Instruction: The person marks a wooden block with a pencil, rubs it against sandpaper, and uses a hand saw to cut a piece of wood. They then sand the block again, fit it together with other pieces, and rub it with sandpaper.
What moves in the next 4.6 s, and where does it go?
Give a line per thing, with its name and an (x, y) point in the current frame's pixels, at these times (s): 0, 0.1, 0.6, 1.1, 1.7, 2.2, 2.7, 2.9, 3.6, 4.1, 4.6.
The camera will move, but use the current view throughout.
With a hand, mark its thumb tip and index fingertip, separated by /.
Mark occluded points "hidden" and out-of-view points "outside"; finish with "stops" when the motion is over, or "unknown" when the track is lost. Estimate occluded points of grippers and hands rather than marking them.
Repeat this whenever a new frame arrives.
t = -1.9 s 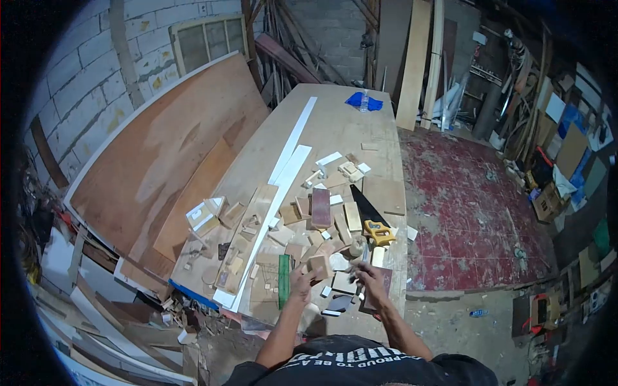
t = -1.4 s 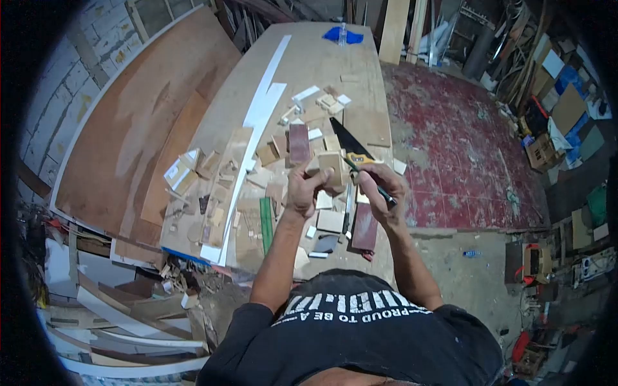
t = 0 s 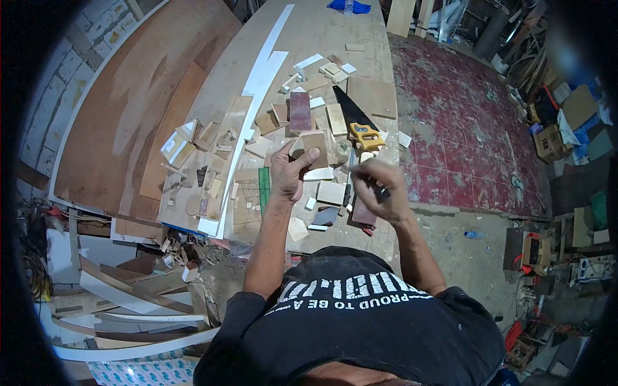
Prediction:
dark pencil: (375, 186) (373, 162) (363, 146) (332, 127) (335, 129) hidden hidden hidden (319, 174) (323, 174) (325, 173)
small hollow wooden block: (315, 150) (320, 151) (326, 160) (327, 159) (327, 160) (321, 170) (324, 176) (322, 170) (320, 177) stops
left hand: (315, 152)/(312, 139) (321, 156)/(318, 143) (323, 166)/(324, 150) (330, 158)/(327, 150) (329, 157)/(327, 151) (322, 163)/(317, 161) (323, 169)/(321, 167) (321, 172)/(314, 159) (326, 175)/(324, 162) stops
right hand: (355, 182)/(352, 176) (365, 162)/(362, 152) (353, 148)/(346, 139) (328, 180)/(332, 142) (335, 182)/(330, 141) (334, 184)/(325, 155) (332, 188)/(325, 164) (348, 166)/(346, 147) (337, 175)/(329, 168) (341, 176)/(339, 172) (343, 175)/(345, 171)

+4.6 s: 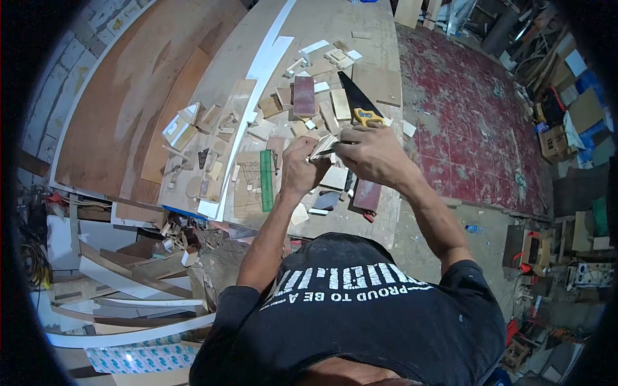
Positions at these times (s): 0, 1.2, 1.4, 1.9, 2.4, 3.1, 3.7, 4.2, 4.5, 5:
dark pencil: (326, 152) (340, 136) (335, 148) (345, 137) (341, 144) (336, 144) (319, 189) (304, 182) stops
small hollow wooden block: (323, 158) (299, 145) (301, 147) (307, 152) (312, 153) (307, 158) (262, 225) (260, 229) (258, 226) (272, 194)
flat house-shaped plywood piece: (323, 145) (314, 146) (316, 148) (313, 138) (320, 140) (312, 146) (267, 227) (250, 228) (252, 217) (246, 222)
left hand: (327, 155)/(324, 146) (300, 145)/(302, 134) (303, 148)/(304, 138) (306, 157)/(304, 148) (313, 161)/(312, 150) (308, 165)/(306, 156) (258, 221)/(257, 214) (258, 228)/(258, 221) (244, 217)/(256, 214) (235, 216)/(246, 213)
right hand: (345, 155)/(347, 151) (345, 151)/(346, 137) (336, 157)/(337, 145) (357, 151)/(348, 137) (356, 152)/(345, 143) (356, 153)/(343, 144) (322, 192)/(320, 183) (270, 233)/(252, 214) (258, 230)/(250, 215) (273, 197)/(273, 204)

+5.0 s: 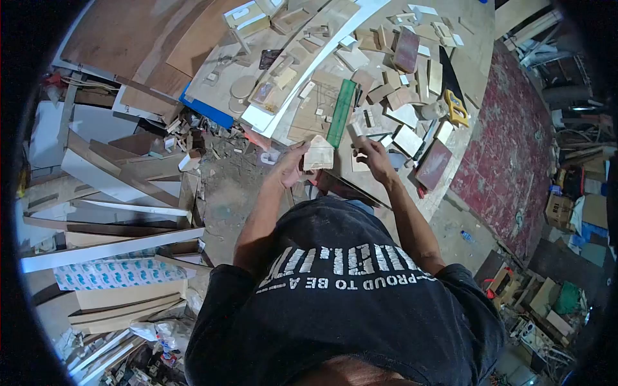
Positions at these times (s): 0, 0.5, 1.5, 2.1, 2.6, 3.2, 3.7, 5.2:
small hollow wooden block: (355, 133) (340, 120) (334, 94) stops
flat house-shaped plywood piece: (319, 153) (292, 154) (402, 148) (438, 180) (430, 211) (436, 214) stops
hand saw with yellow handle: (453, 92) (453, 92) (453, 91) (513, 185) (453, 278) (465, 258) (456, 250) (438, 246)
left hand: (309, 141)/(320, 143) (289, 150)/(291, 144) (404, 159)/(395, 144) (433, 182)/(433, 169) (425, 210)/(429, 198) (427, 219)/(435, 209) (426, 216)/(438, 207) (423, 212)/(435, 206)
right hand: (361, 138)/(352, 144) (352, 120)/(346, 126) (449, 119)/(452, 106) (511, 202)/(508, 198) (445, 291)/(440, 290) (451, 273)/(454, 267) (440, 266)/(445, 260) (423, 264)/(426, 259)

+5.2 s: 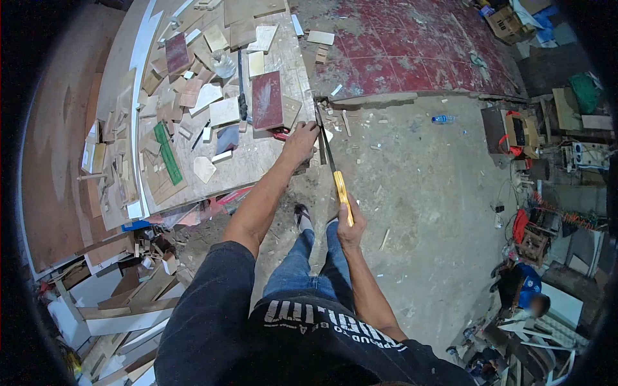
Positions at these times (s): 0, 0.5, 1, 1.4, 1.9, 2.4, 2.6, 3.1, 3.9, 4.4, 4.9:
hand saw with yellow handle: (335, 171) (343, 163) (332, 168) (333, 175) (332, 159) (328, 156) (329, 156) (327, 153) (325, 144) (328, 151) (332, 165)
right hand: (343, 206)/(346, 196) (351, 199)/(354, 189) (340, 204)/(344, 194) (340, 212)/(345, 200) (340, 196)/(345, 183) (333, 196)/(343, 177) (332, 192)/(342, 176) (331, 188)/(338, 175) (332, 175)/(339, 162) (333, 185)/(340, 170) (338, 202)/(345, 185)

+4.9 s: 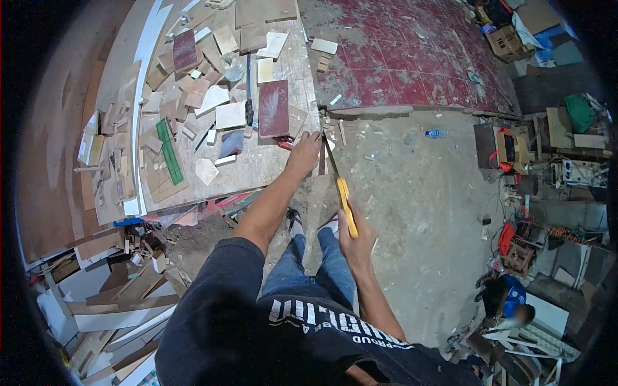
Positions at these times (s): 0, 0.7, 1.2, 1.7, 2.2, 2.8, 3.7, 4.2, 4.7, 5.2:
hand saw with yellow handle: (339, 179) (334, 158) (334, 154) (336, 170) (343, 189) (330, 156) (337, 174) (346, 170) (376, 205) (385, 224)
left hand: (313, 157)/(316, 144) (315, 157)/(317, 142) (315, 155)/(318, 141) (314, 154)/(319, 139) (313, 150)/(319, 140) (313, 156)/(317, 138) (313, 156)/(318, 138) (314, 154)/(319, 132) (306, 153)/(307, 144) (321, 158)/(314, 148)
right hand: (342, 213)/(349, 198) (338, 187)/(344, 173) (338, 177)/(343, 165) (340, 199)/(348, 186) (346, 220)/(354, 204) (332, 182)/(339, 169) (341, 205)/(348, 190) (354, 199)/(360, 187) (382, 223)/(388, 213) (391, 243)/(395, 235)

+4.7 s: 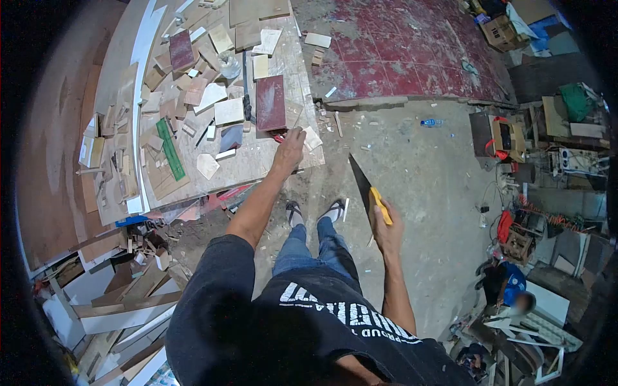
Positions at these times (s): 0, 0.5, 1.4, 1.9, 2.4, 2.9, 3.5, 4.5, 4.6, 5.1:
hand saw with yellow handle: (371, 191) (381, 210) (372, 208) (368, 195) (339, 156) (332, 161) (330, 159) (338, 141) (338, 144) (329, 150)
left hand: (302, 144)/(303, 136) (317, 148)/(311, 139) (313, 138)/(318, 134) (310, 150)/(307, 137) (316, 142)/(314, 125) stops
right hand: (377, 208)/(383, 199) (387, 228)/(390, 220) (378, 228)/(383, 218) (375, 216)/(380, 207) (346, 185)/(353, 173) (338, 192)/(345, 180) (337, 190)/(345, 178) (346, 171)/(352, 163) (343, 172)/(350, 163) (336, 181)/(342, 170)

